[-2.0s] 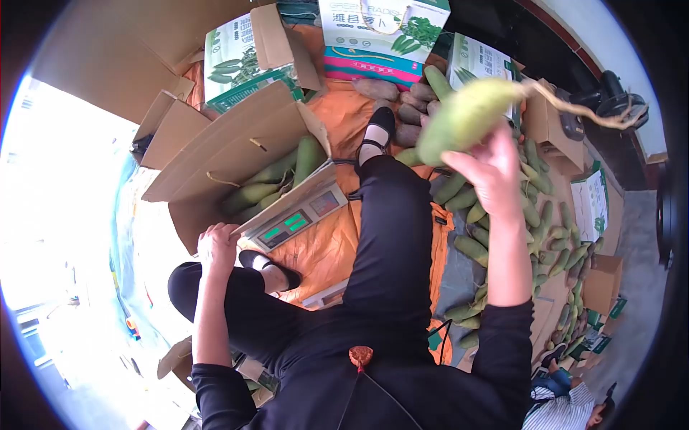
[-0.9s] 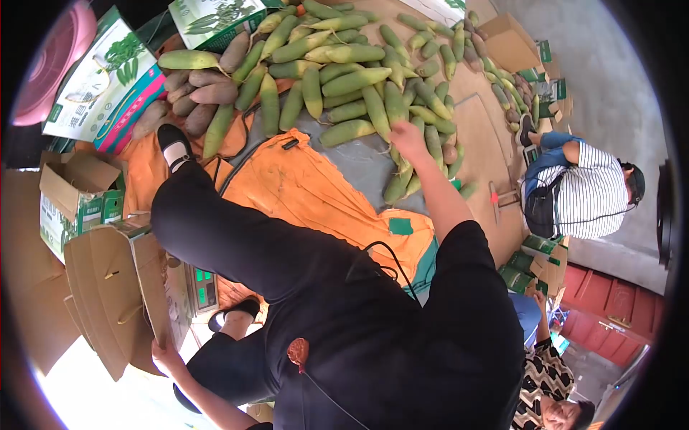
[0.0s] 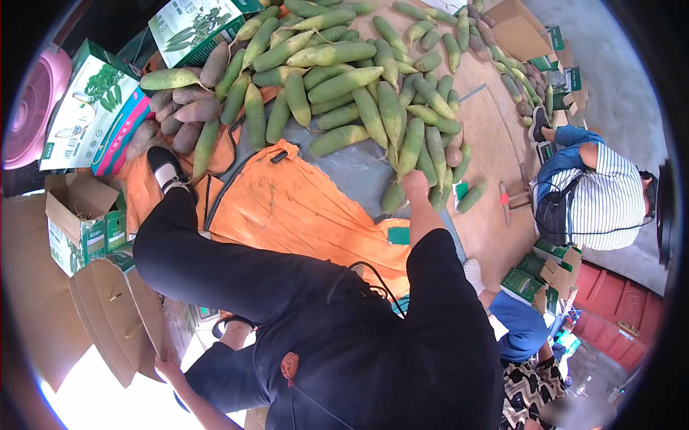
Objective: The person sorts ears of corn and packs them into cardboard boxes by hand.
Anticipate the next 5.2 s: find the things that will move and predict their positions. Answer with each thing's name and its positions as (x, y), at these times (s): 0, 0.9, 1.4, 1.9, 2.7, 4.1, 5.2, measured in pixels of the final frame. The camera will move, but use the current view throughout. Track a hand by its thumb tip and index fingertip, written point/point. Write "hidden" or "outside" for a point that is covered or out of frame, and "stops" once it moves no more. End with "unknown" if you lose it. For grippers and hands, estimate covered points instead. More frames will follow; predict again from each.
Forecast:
short green radish: (395, 195) (298, 195) (293, 194) (283, 193) (99, 356) (262, 211) (275, 190)
left hand: (168, 351)/(160, 349) (167, 351)/(163, 351) (168, 352)/(166, 352) (166, 352)/(163, 350) (167, 354)/(156, 349) (147, 336)/(142, 329) (155, 362)/(151, 358)
right hand: (404, 176)/(406, 177) (309, 242)/(310, 243) (291, 191)/(306, 192) (274, 197)/(288, 184) (102, 342)/(86, 344) (256, 208)/(253, 196) (294, 204)/(294, 198)

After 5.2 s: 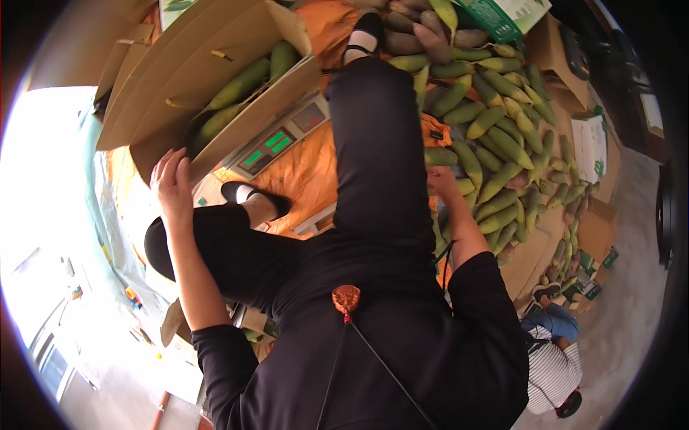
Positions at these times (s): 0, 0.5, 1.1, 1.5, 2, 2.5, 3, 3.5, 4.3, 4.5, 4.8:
short green radish: (439, 157) (439, 157) (439, 157) (443, 138) outside (206, 105) (286, 185) stops
left hand: (183, 160)/(182, 151) (174, 161)/(177, 154) (176, 163)/(178, 154) (181, 163)/(180, 156) (184, 168)/(180, 161) (172, 176)/(170, 169) (157, 175)/(159, 170) (151, 175)/(154, 169) (136, 171)/(136, 172) (159, 168)/(151, 174) (169, 166)/(163, 159)
right hand: (427, 174)/(427, 170) (437, 177)/(436, 178) (433, 147)/(431, 157) (433, 134)/(442, 136) (376, 26)/outside (191, 118)/(169, 92) (254, 8)/outside (290, 3)/outside (289, 28)/(303, 22) (288, 28)/(307, 19) (280, 26)/(296, 17)

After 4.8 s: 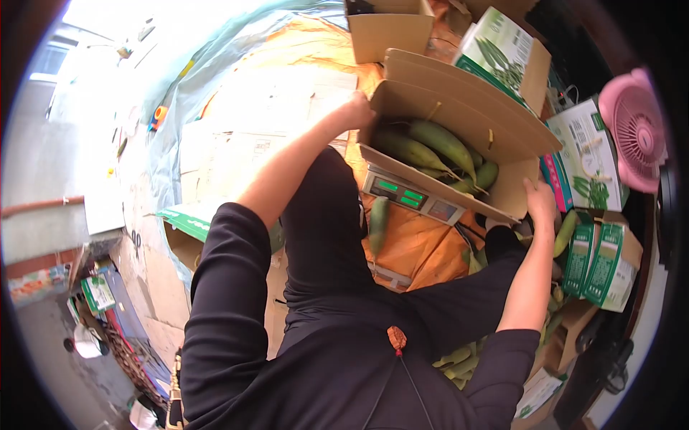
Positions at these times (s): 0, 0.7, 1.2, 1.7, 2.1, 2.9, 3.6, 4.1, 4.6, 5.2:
open cardboard box of radishes: (450, 140) (343, 95) (216, 209) (244, 283) hidden hidden hidden hidden hidden hidden
green and white cardboard box: (611, 264) (611, 264) (611, 264) (611, 264) (611, 264) (614, 270) (609, 293) (594, 302) (634, 228) (495, 124)
left hand: (362, 122)/(362, 109) (249, 114)/(247, 115) (165, 238)/(164, 236) (181, 256)/(176, 255) (200, 198)/(193, 188) (469, 163)/(475, 153) (471, 169)/(477, 160) (454, 164)/(462, 157) (502, 225)/(534, 161) (400, 173)/(415, 154)
right hand: (525, 179)/(530, 181) (433, 82)/(444, 85) (268, 201)/(272, 196) (232, 234)/(237, 229) (511, 161)/(506, 155) (618, 231)/(622, 227) (607, 287)/(605, 289) (631, 344)/(630, 347) unknown

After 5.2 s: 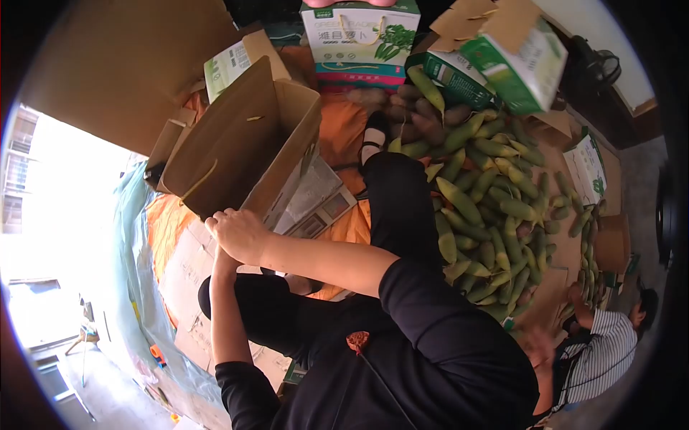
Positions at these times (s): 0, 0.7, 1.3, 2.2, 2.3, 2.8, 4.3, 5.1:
short green radish: (320, 264) (320, 264) (320, 264) (320, 264) (320, 264) (320, 264) hidden (349, 233)
green and white cardboard box: (245, 150) (245, 169) (255, 165) (254, 158) (254, 158) (259, 175) (263, 181) (264, 178)
green radish: hidden hidden hidden hidden hidden (349, 98) (280, 171) (280, 171)
left hand: (250, 244)/(243, 226) (249, 223)/(229, 196) (260, 215)/(255, 203) (261, 210)/(259, 203) (263, 210)/(262, 204) (268, 220)/(266, 219) stops
right hand: (221, 232)/(219, 224) (275, 189)/(278, 192) (420, 155)/(420, 152) (386, 173)/(397, 166) (388, 174)/(396, 167) (365, 127)/(358, 94) (307, 259)/(306, 256) (342, 250)/(341, 244)

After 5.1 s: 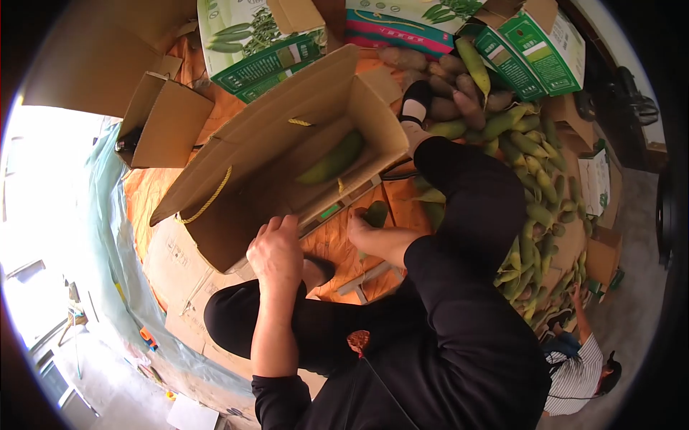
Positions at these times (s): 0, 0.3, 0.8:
short green radish: (372, 220) (377, 256) (291, 189)
green and white cardboard box: (285, 161) (286, 164) (269, 155)
right hand: (364, 239)/(361, 231) (387, 254)/(374, 244) (336, 176)/(311, 151)

